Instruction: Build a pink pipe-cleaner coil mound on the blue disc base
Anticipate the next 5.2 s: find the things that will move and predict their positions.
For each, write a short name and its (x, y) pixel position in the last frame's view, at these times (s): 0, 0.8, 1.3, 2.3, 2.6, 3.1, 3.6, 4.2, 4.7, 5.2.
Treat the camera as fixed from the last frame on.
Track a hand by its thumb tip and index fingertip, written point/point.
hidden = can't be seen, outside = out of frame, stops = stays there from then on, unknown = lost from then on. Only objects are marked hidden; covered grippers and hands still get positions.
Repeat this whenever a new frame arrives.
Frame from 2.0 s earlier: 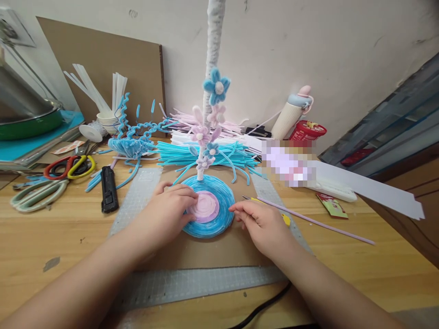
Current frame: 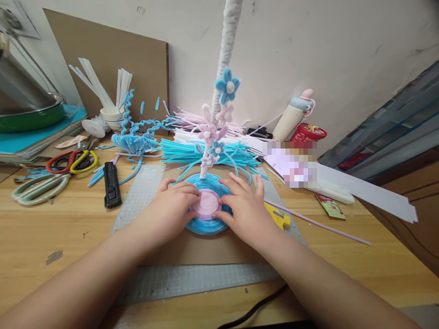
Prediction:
right hand: (214, 211)/(219, 211) (212, 212)/(212, 207) (213, 213)/(211, 205) (212, 213)/(210, 207) (212, 211)/(212, 208) (212, 212)/(212, 204) (211, 212)/(212, 205) (223, 196)/(218, 202) (222, 219)/(213, 206) (223, 224)/(212, 211)

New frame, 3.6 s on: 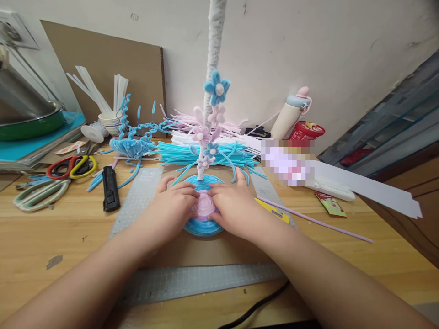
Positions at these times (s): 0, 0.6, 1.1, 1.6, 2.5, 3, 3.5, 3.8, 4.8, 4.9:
long pink pipe cleaner: (313, 220) (313, 220) (313, 220) (313, 220) (313, 220) (313, 220) (313, 220) (313, 220) (293, 193) (300, 190)
left hand: (193, 208)/(198, 211) (192, 208)/(198, 211) (194, 208)/(198, 210) (193, 208)/(198, 210) (194, 208)/(198, 212) (194, 209)/(199, 212) (195, 208)/(198, 213) (193, 209)/(198, 213) (184, 205)/(199, 205) (182, 204)/(194, 198)
right hand: (208, 213)/(209, 206) (219, 197)/(215, 204) (218, 220)/(210, 207) (220, 225)/(209, 213) (231, 204)/(244, 223) (243, 195)/(248, 206) (367, 133)/(359, 150) (290, 167)/(288, 171) (293, 194)/(291, 196) (300, 193)/(296, 194)

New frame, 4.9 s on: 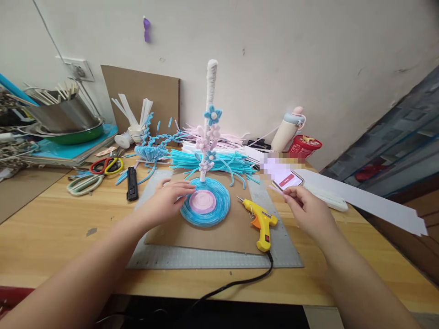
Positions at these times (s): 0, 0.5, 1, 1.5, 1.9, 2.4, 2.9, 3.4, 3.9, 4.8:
long pink pipe cleaner: (283, 193) (329, 231) (224, 245) (230, 206) (238, 218) (216, 188) (210, 185) (210, 186) (212, 190) (213, 187)
left hand: (186, 197)/(196, 194) (254, 299)/(246, 252) (176, 261)/(186, 261) (173, 238)/(170, 256) (187, 244)/(188, 258) (179, 208)/(186, 207) (177, 217)/(193, 210) (176, 219)/(192, 212) (178, 222)/(194, 210) (177, 222)/(192, 215)
right hand: (284, 196)/(283, 197) (369, 215)/(365, 246) (251, 234)/(250, 237) (300, 199)/(299, 187) (221, 231)/(209, 229) (208, 191)/(204, 196) (197, 192)/(199, 196) (197, 193)/(197, 197) (193, 189)/(194, 194) (204, 188)/(199, 192)

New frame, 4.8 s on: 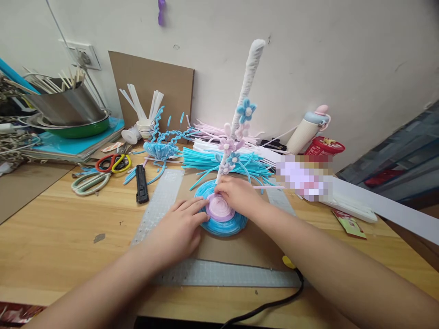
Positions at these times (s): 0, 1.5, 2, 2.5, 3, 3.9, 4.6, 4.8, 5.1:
long pink pipe cleaner: (230, 190) (235, 197) (237, 195) (237, 199) (237, 199) (238, 197) (232, 191) (232, 192) (237, 198)
left hand: (194, 230)/(209, 223) (204, 218)/(208, 219) (205, 216)/(212, 219) (209, 217)/(212, 220) stops

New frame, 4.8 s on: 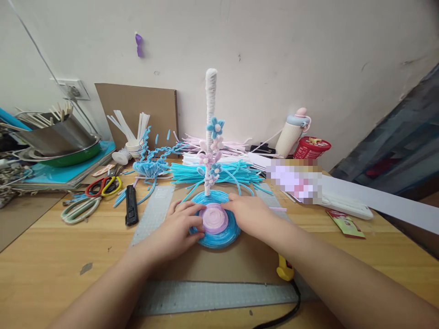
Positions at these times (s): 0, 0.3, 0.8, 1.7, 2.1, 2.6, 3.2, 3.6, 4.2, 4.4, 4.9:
long pink pipe cleaner: (221, 205) (226, 211) (229, 222) (226, 229) (226, 229) (225, 229) (226, 224) (225, 224) (222, 226) (222, 225) (219, 216)
left hand: (202, 235)/(204, 235) (202, 235)/(204, 235) (202, 235)/(205, 235) (202, 235)/(205, 235) (203, 235)/(206, 235) (202, 234)/(206, 234) (201, 235)/(203, 237) (202, 234)/(204, 237) (209, 244)/(206, 238) (203, 244)/(203, 239) (195, 233)/(201, 238)
right hand: (233, 211)/(220, 211) (236, 216)/(226, 221) (238, 230)/(233, 238) (233, 234)/(226, 237) (236, 234)/(225, 238) (237, 237)/(226, 240) (224, 235)/(232, 243) (228, 223)/(224, 234) (219, 228)/(226, 233) (220, 227)/(226, 234) (218, 231)/(218, 232)

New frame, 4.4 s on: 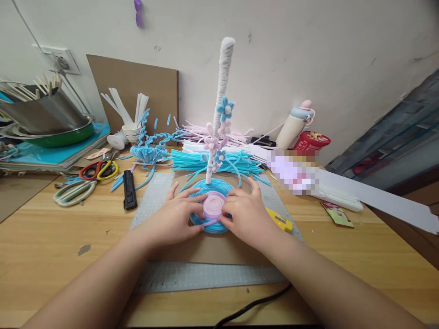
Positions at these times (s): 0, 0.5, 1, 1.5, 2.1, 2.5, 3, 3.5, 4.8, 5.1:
long pink pipe cleaner: (222, 211) (219, 203) (221, 196) (222, 196) (220, 196) (220, 195) (222, 196) (223, 196) (227, 207) (228, 206)
left hand: (204, 229)/(203, 224) (195, 219)/(201, 224) (194, 216)/(198, 220) (197, 217)/(202, 222) (200, 218)/(202, 220) (197, 218)/(199, 221) (199, 215)/(200, 221) (198, 218)/(201, 224) (205, 202)/(208, 206) (205, 201)/(206, 207)
right hand: (220, 213)/(226, 220) (219, 217)/(219, 218) (215, 218)/(206, 224) (221, 221)/(206, 227) (218, 219)/(201, 216) (219, 219)/(201, 219) (223, 220)/(200, 220) (231, 218)/(208, 221) (231, 202)/(222, 201) (235, 206)/(228, 201)

